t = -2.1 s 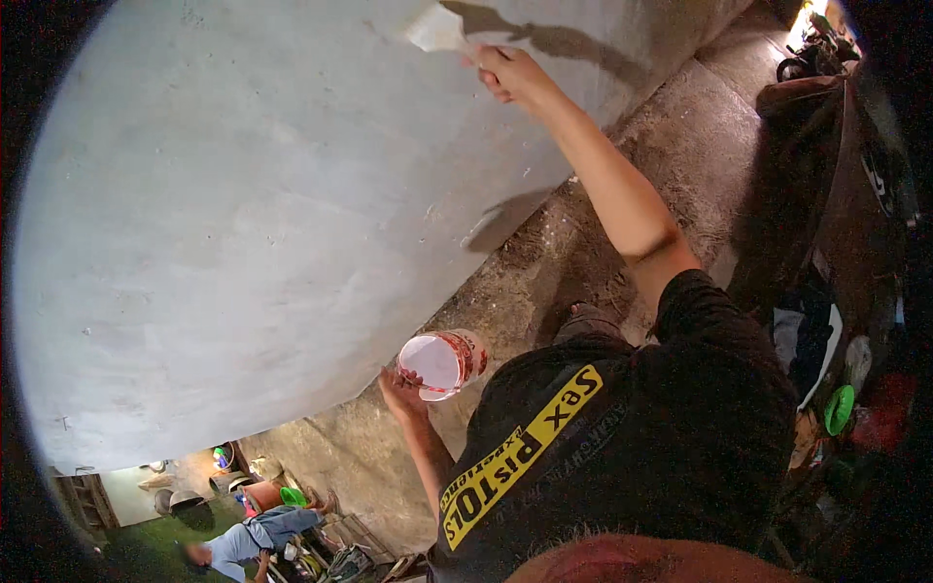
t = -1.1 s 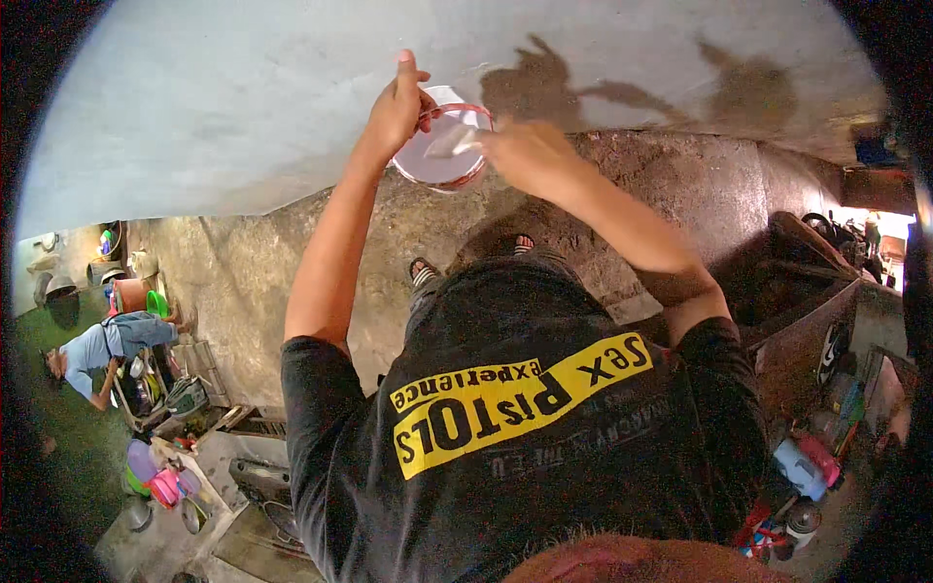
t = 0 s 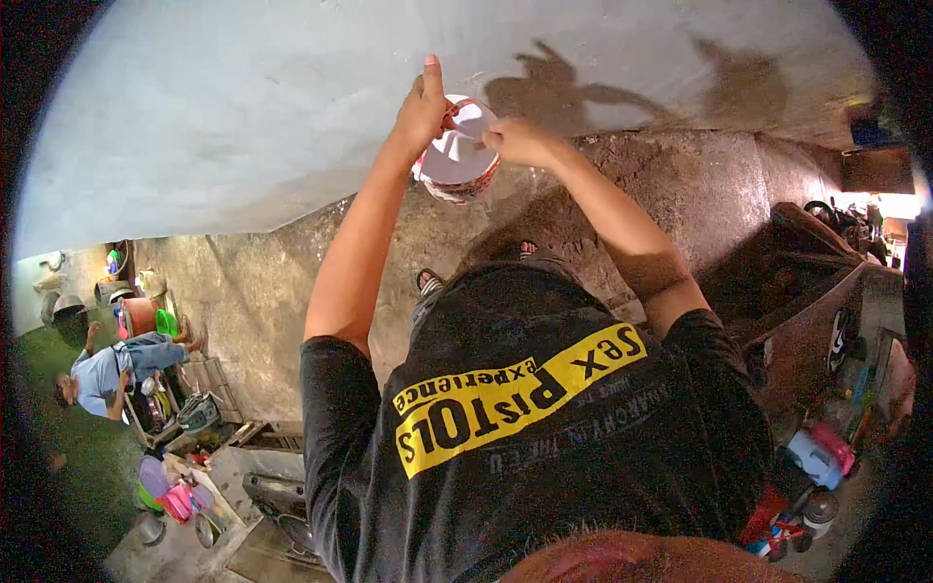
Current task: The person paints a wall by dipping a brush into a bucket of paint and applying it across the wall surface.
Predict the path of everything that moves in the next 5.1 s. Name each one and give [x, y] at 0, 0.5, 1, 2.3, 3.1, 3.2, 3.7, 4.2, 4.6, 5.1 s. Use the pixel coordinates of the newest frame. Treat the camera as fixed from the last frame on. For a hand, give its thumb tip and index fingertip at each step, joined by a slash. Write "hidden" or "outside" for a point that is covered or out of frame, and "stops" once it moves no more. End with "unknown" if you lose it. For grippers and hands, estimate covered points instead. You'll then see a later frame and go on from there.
white paint brush: [469, 134] [525, 122] [621, 29] outside [522, 117] [492, 149] hidden hidden hidden hidden
small red and white paint bucket: [456, 150] [459, 134] [434, 167] [411, 208] [419, 179] [423, 177] [439, 162] [439, 166] [460, 169] [469, 171]
left hand: [434, 59]/[436, 82] [391, 64]/[406, 82] [359, 119]/[379, 132] [323, 176]/[351, 183] [348, 132]/[371, 141] [356, 122]/[379, 133] [399, 84]/[415, 109] [413, 88]/[422, 110] [435, 93]/[439, 115] [438, 100]/[449, 127]
right hand: [484, 142]/[488, 142] [565, 129]/[555, 144] [637, 44]/[629, 52] [652, 7]/[637, 15] [568, 111]/[563, 107] [541, 142]/[535, 132] [441, 173]/[442, 172] [427, 179]/[424, 173] [436, 174]/[436, 170] [468, 176]/[464, 172]

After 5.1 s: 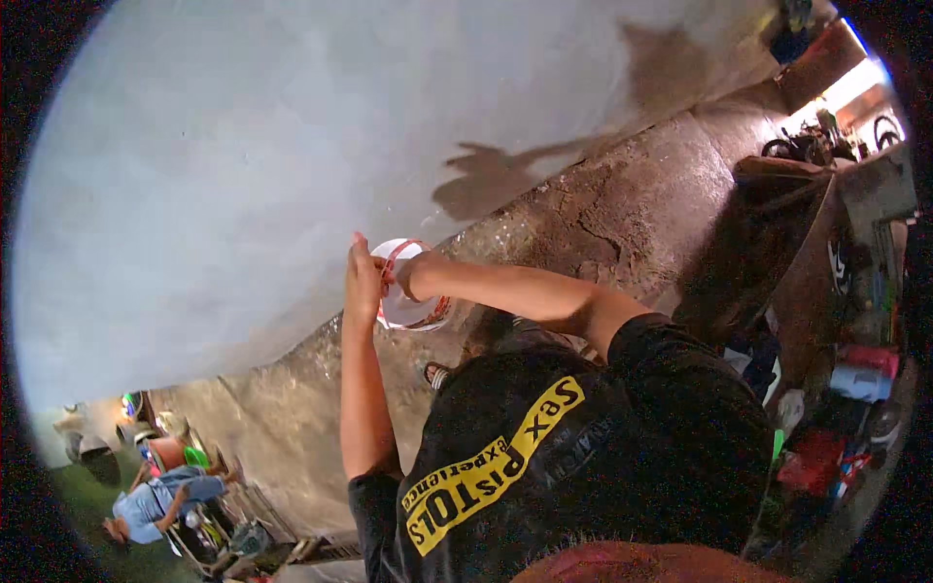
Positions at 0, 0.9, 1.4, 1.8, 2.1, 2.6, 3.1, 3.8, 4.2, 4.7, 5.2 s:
white paint brush: hidden [544, 118] outside [558, 68] [569, 61] [562, 42] outside [578, 59] outside [533, 95] [513, 64]
small red and white paint bucket: [408, 286] [387, 293] [380, 327] [382, 310] [387, 309] [397, 308] [406, 304] [399, 306] [417, 291] [419, 298] [398, 311]
left hand: [358, 234]/[382, 249] [308, 283]/[330, 285] [298, 319]/[320, 322] [293, 317]/[318, 317] [294, 320]/[323, 319] [307, 306]/[332, 308] [314, 294]/[338, 299] [313, 293]/[337, 297] [332, 280]/[355, 286] [335, 295]/[360, 297] [318, 306]/[349, 302]
right hand: [420, 283]/[416, 279] [564, 131]/[557, 138] outside/[578, 7] [571, 85]/[565, 96] [569, 62]/[567, 81] [579, 65]/[570, 73] [617, 2]/[611, 17] [588, 59]/[587, 70] [590, 2]/[577, 14] [542, 97]/[542, 117] [531, 90]/[524, 98]

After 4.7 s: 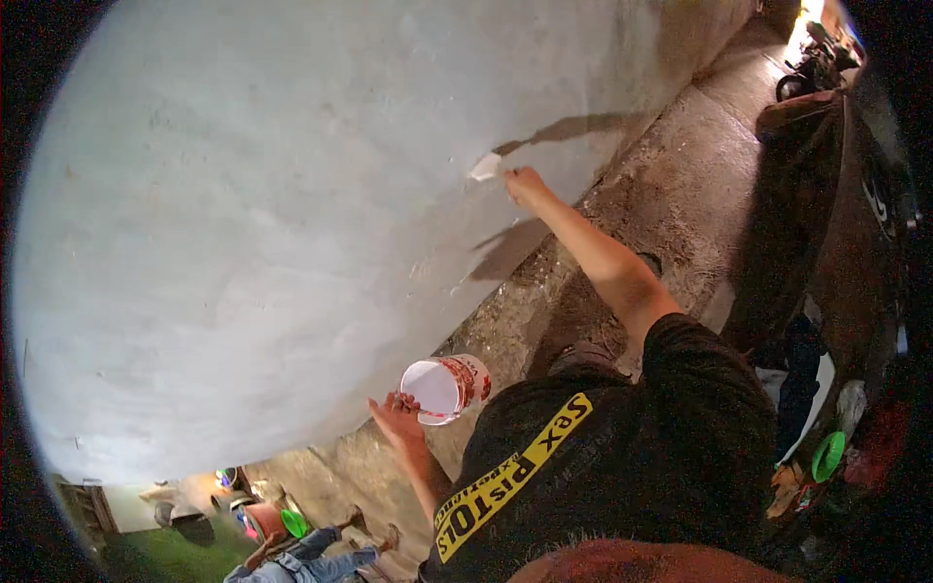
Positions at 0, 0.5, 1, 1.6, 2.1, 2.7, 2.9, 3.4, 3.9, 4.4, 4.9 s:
white paint brush: [491, 169] [455, 152] [438, 328] hidden hidden hidden hidden [437, 377] [443, 349] [485, 194] [465, 179]
small red and white paint bucket: [442, 388] [424, 403] [409, 407] [400, 424] [413, 442] [406, 427] [410, 432] [412, 416] [420, 392] [418, 409] [425, 416]
left hand: [368, 402]/[393, 396] [357, 412]/[384, 402] [345, 419]/[371, 401] [334, 409]/[367, 393] [344, 408]/[380, 401] [355, 406]/[382, 395] [356, 406]/[385, 394] [365, 394]/[397, 385] [356, 403]/[380, 391] [356, 419]/[379, 413] [362, 436]/[384, 428]
right hand: [499, 169]/[508, 187] [480, 173]/[479, 180] [466, 319]/[467, 311] [413, 402]/[407, 393] [425, 397]/[418, 387] [427, 401]/[408, 397] [434, 401]/[415, 396] [440, 379]/[439, 371] [466, 344]/[470, 345] [492, 200]/[499, 204] [478, 189]/[482, 195]

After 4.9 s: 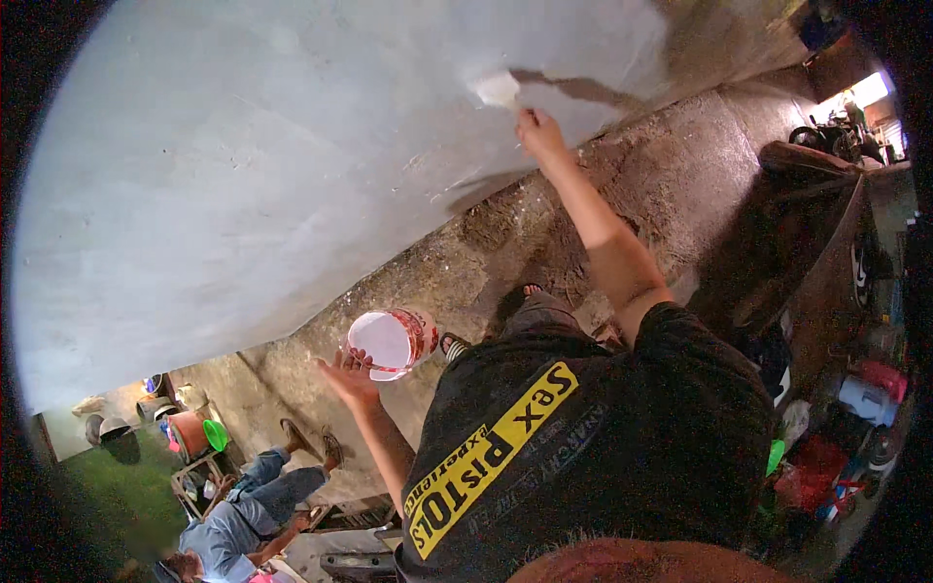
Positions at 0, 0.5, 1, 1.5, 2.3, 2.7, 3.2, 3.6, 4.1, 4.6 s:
white paint brush: [506, 96] [484, 80] [449, 88] [432, 114] [466, 104] [522, 64] [545, 112] outside outside hidden
small red and white paint bucket: [389, 343] [387, 339] [384, 350] [377, 364] [381, 352] [385, 353] [399, 332] [391, 343] [385, 348] [390, 352]
left hand: [318, 359]/[340, 351] [317, 361]/[340, 352] [315, 377]/[338, 362] [311, 389]/[335, 376] [313, 375]/[336, 363] [314, 371]/[338, 361] [316, 355]/[341, 342] [308, 354]/[337, 344] [313, 356]/[344, 344] [322, 339]/[347, 331]
right hand: [518, 111]/[516, 118] [505, 116]/[499, 131] [470, 115]/[471, 132] [448, 137]/[453, 151] [478, 131]/[473, 138] [533, 73]/[540, 98] [545, 114]/[550, 125] [569, 9]/[555, 28] outside/[533, 14] unknown

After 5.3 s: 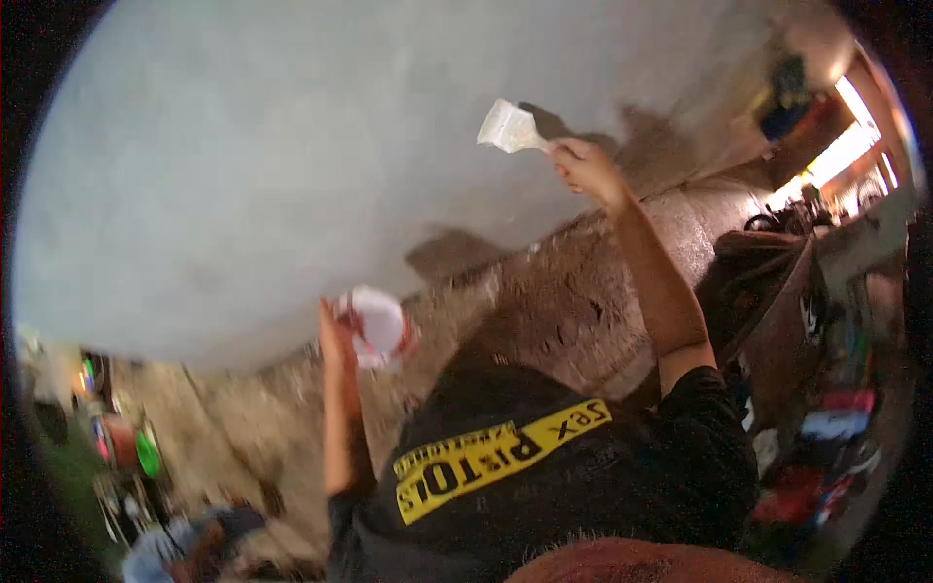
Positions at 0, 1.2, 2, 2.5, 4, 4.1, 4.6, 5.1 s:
white paint brush: [522, 133] hidden hidden [402, 290] outside outside outside [570, 91]
small red and white paint bucket: [373, 326] [377, 334] [395, 325] [384, 309] [364, 356] [364, 355] [365, 363] [370, 355]
left hand: [320, 298]/[346, 296] [331, 253]/[358, 260] [359, 249]/[375, 258] [337, 254]/[363, 261] [301, 352]/[328, 348] [301, 349]/[327, 346] [303, 344]/[328, 342] [303, 339]/[329, 339]
right hand: [552, 149]/[547, 154] [394, 321]/[393, 314] [383, 313]/[375, 303] [409, 289]/[415, 286] outside [561, 18]/[555, 33] outside [586, 88]/[588, 98]

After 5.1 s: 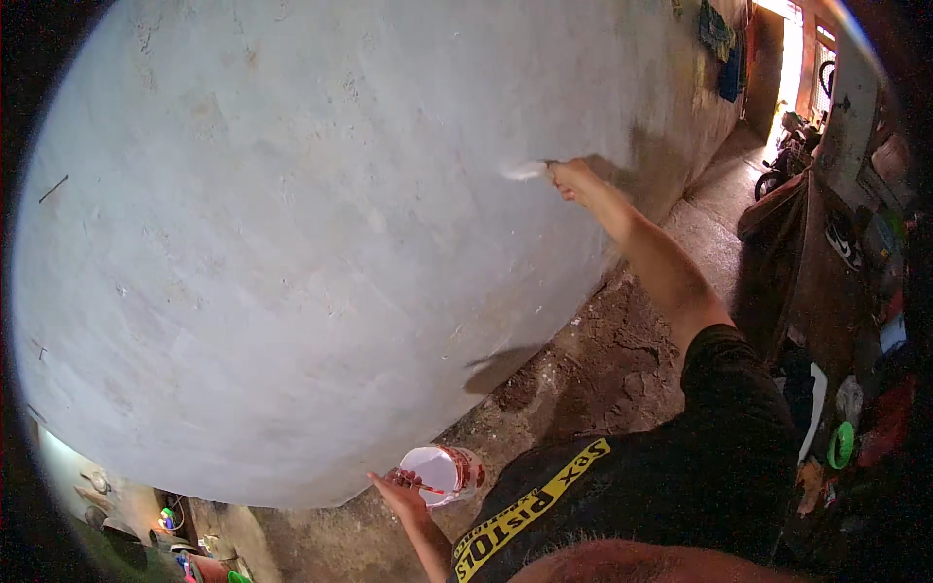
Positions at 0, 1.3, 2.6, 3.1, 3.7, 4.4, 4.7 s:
white paint brush: [534, 171] hidden [458, 308] [458, 400] [440, 376] [415, 436] hidden
small red and white paint bucket: [439, 475] [440, 471] [443, 475] [429, 457] [392, 438] [400, 435] [400, 432]
left hand: [371, 474]/[396, 468] [381, 462]/[407, 460] [381, 465]/[404, 457] [366, 437]/[388, 430] [319, 425]/[349, 414] [336, 409]/[371, 406] [344, 407]/[378, 404]
right hand: [546, 160]/[551, 170] [414, 27]/[415, 44] [475, 311]/[484, 328] [477, 393]/[482, 389] [474, 374]/[475, 364] [438, 431]/[433, 429] [420, 439]/[420, 437]

